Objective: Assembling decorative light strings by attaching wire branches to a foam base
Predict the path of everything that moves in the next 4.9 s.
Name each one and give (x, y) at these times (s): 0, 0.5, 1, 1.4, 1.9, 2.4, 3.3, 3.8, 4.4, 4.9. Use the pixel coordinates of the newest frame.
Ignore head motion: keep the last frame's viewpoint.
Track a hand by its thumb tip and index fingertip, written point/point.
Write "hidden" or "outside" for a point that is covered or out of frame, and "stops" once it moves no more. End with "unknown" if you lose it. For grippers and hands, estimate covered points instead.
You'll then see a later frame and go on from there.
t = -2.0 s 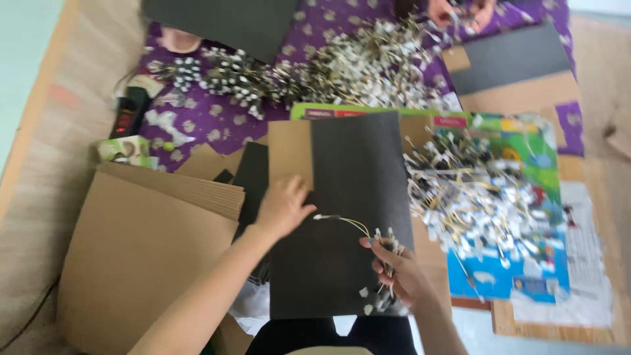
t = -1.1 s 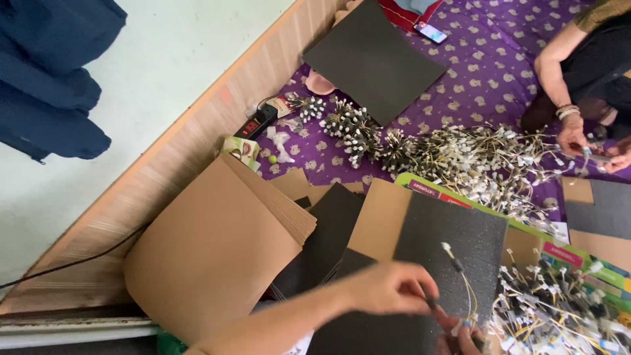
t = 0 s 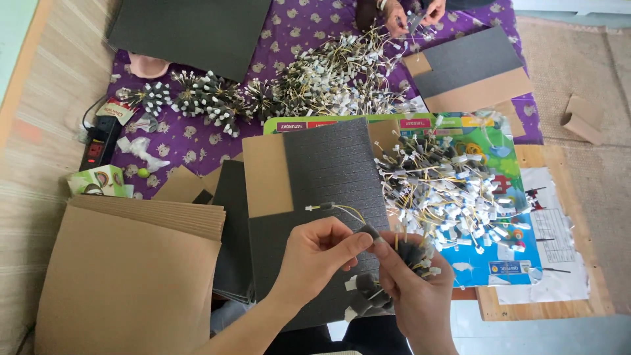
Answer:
bunch of foam-wrapped wires: (392, 276) (397, 283) (401, 305) (419, 288) (411, 290) (411, 298) (415, 286) (421, 304) (433, 289) (422, 285)
yellow wire with white connectors: (347, 210) (344, 217) (335, 283) (366, 233) (350, 225) (334, 278) (383, 270) hidden hidden hidden
black foam strip: (366, 235) (369, 243) (355, 255) (389, 263) (385, 245) (380, 262) hidden hidden hidden hidden
left hand: (367, 238)/(355, 251) (348, 240)/(362, 234) (352, 232)/(358, 218) (389, 304)/(393, 303) (390, 279)/(397, 236) (379, 281)/(382, 237) (392, 292)/(368, 302) (405, 303)/(375, 303) (405, 228)/(400, 232) (343, 230)/(349, 217)
right hand: (382, 246)/(381, 237) (392, 256)/(390, 248) (370, 292)/(374, 289) (405, 256)/(407, 255) (400, 269)/(410, 262) (402, 259)/(402, 267) (412, 265)/(396, 243) (413, 262)/(417, 257) (431, 239)/(423, 245) (422, 257)/(418, 236)

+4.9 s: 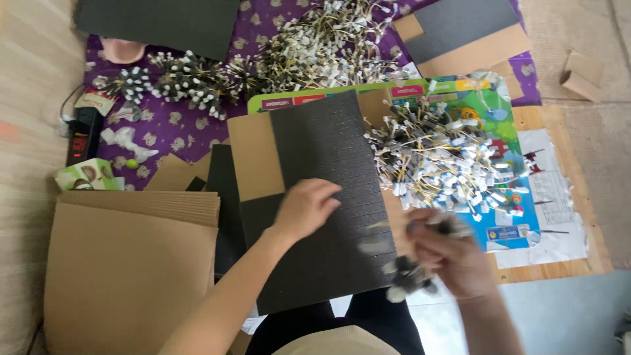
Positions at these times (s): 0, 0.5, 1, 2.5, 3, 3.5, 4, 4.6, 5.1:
bunch of foam-wrapped wires: (419, 258) (348, 253) (347, 252) (378, 255) (381, 271) (388, 262) (383, 265) (385, 262) (382, 258)
yellow wire with white connectors: (383, 233) (311, 206) (310, 206) (321, 183) (303, 258) (313, 231) (323, 206) (313, 217) (304, 225)
black foam strip: hidden hidden (250, 203) (340, 223) (337, 238) (349, 228) (359, 228) (355, 225) (354, 235)
left hand: (338, 209)/(344, 195) (291, 208)/(283, 196) (265, 196)/(264, 197) (325, 239)/(324, 223) (320, 203)/(345, 204) (346, 237)/(354, 177) (340, 248)/(360, 241) (349, 246)/(353, 193) (341, 222)/(351, 198)
right hand: (417, 231)/(413, 210) (338, 220)/(332, 216) (338, 217)/(333, 214) (365, 222)/(364, 217) (360, 258)/(359, 251) (367, 239)/(372, 240) (381, 227)/(376, 227) (371, 238)/(374, 232) (371, 234)/(371, 233)

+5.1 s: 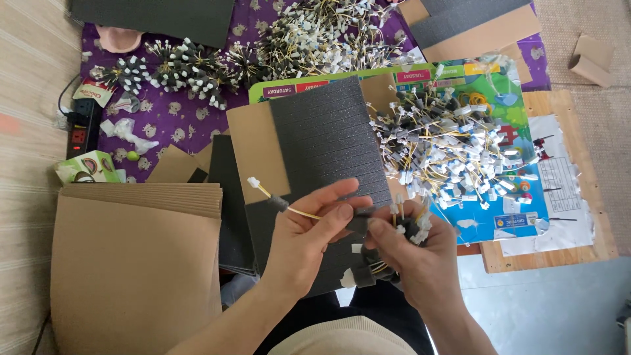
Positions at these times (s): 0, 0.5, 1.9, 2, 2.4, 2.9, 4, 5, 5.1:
bunch of foam-wrapped wires: (389, 247) (394, 248) (442, 253) (429, 250) (399, 250) (448, 222) (399, 244) (376, 258) (364, 257)
yellow wire with white connectors: hidden hidden hidden hidden hidden (352, 184) (365, 207) (327, 202) (322, 204)
left hand: (346, 209)/(357, 184) (349, 209)/(350, 174) (417, 173)/(409, 175) (413, 178)/(398, 194) (364, 201)/(361, 203) (348, 180)/(344, 184) (372, 213)/(376, 201) (314, 189)/(317, 187) (300, 195)/(299, 190)
right hand: (377, 222)/(377, 220) (379, 225)/(377, 226) (442, 210)/(436, 205) (435, 202)/(428, 199) (371, 207)/(374, 220) (423, 191)/(419, 193) (379, 215)/(378, 211) (356, 222)/(352, 217) (349, 218)/(345, 217)

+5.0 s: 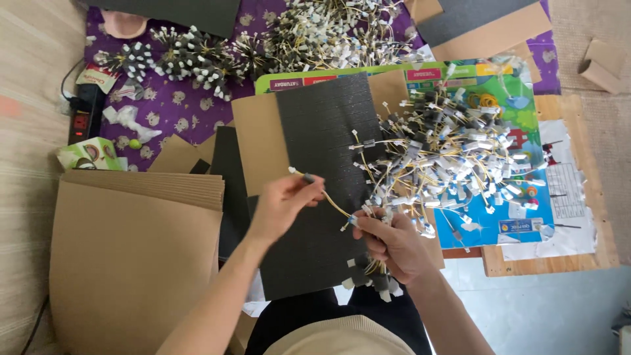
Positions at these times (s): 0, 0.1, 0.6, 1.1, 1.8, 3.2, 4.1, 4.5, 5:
bunch of foam-wrapped wires: (378, 258) (366, 256) (343, 244) (340, 244) (361, 234) (390, 257) (395, 248) (384, 255) (384, 247)
yellow wire with white connectors: (330, 200) (324, 201) (315, 186) (303, 190) (315, 180) (302, 229) (313, 202) (317, 190) (313, 193)
black foam strip: hidden hidden (273, 197) (277, 193) (326, 206) (344, 247) (365, 233) (360, 210) (356, 203)
left hand: (318, 186)/(320, 184) (303, 191)/(302, 187) (289, 200)/(279, 200) (273, 208)/(267, 179) (340, 202)/(314, 197) (320, 206)/(336, 238) (362, 245)/(375, 221) (349, 234)/(365, 232) (352, 234)/(353, 170)
right hand: (359, 221)/(354, 216) (352, 217)/(347, 215) (338, 203)/(334, 203) (328, 206)/(324, 206) (342, 210)/(344, 213) (371, 243)/(369, 235) (370, 214)/(373, 221) (382, 208)/(383, 214) (372, 221)/(371, 225)

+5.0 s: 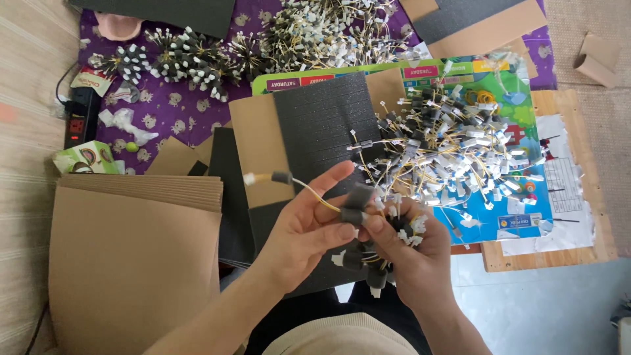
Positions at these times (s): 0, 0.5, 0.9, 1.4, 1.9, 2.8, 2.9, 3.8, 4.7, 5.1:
bunch of foam-wrapped wires: (385, 247) (389, 248) (388, 258) (396, 252) (427, 260) (374, 252) (356, 241) (351, 232) (367, 249) (376, 251)
yellow wire with white connectors: (314, 193) (305, 204) (308, 255) (385, 234) hidden hidden hidden hidden hidden hidden
yellow wire with white connectors: hidden hidden hidden hidden (387, 208) (341, 186) (323, 186) (325, 177) (330, 184) (330, 177)
black foam strip: (356, 203) (359, 210) (366, 223) hidden hidden hidden hidden hidden hidden hidden
black foam strip: hidden hidden hidden hidden hidden hidden hidden (205, 189) (338, 207) (343, 215)
left hand: (353, 234)/(353, 170) (351, 227)/(348, 169) (368, 248)/(354, 186) (378, 263)/(372, 258) (378, 220)/(370, 233) (309, 199)/(308, 190) (299, 216)/(290, 193) (172, 177)/(183, 185) (350, 207)/(326, 193) (338, 210)/(314, 216)
right hand: (373, 221)/(372, 224) (378, 215)/(371, 218) (388, 205)/(381, 224) (405, 209)/(399, 215) (425, 223)/(419, 224) (357, 213)/(352, 220) (339, 211)/(334, 211) (333, 202)/(332, 202) (363, 202)/(353, 209) (366, 215)/(361, 212)

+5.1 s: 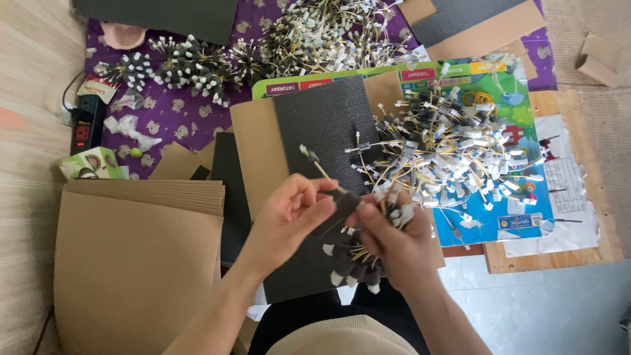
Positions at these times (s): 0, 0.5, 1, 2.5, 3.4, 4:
bunch of foam-wrapped wires: (370, 247) (386, 261) (401, 256) (386, 273) (422, 259) (430, 237)
yellow wire with white connectors: (324, 175) (302, 233) hidden (312, 256) hidden hidden
black foam strip: (337, 212) (337, 240) (368, 230) (362, 235) hidden hidden
left hand: (331, 206)/(309, 213) (323, 214)/(329, 212) (369, 253)/(370, 222) (367, 254)/(359, 197) (383, 237)/(382, 250) (383, 197)/(380, 201)
right hand: (360, 211)/(355, 209) (375, 244)/(369, 235) (370, 227)/(377, 241) (384, 222)/(379, 235) (422, 213)/(426, 229) (424, 196)/(420, 185)

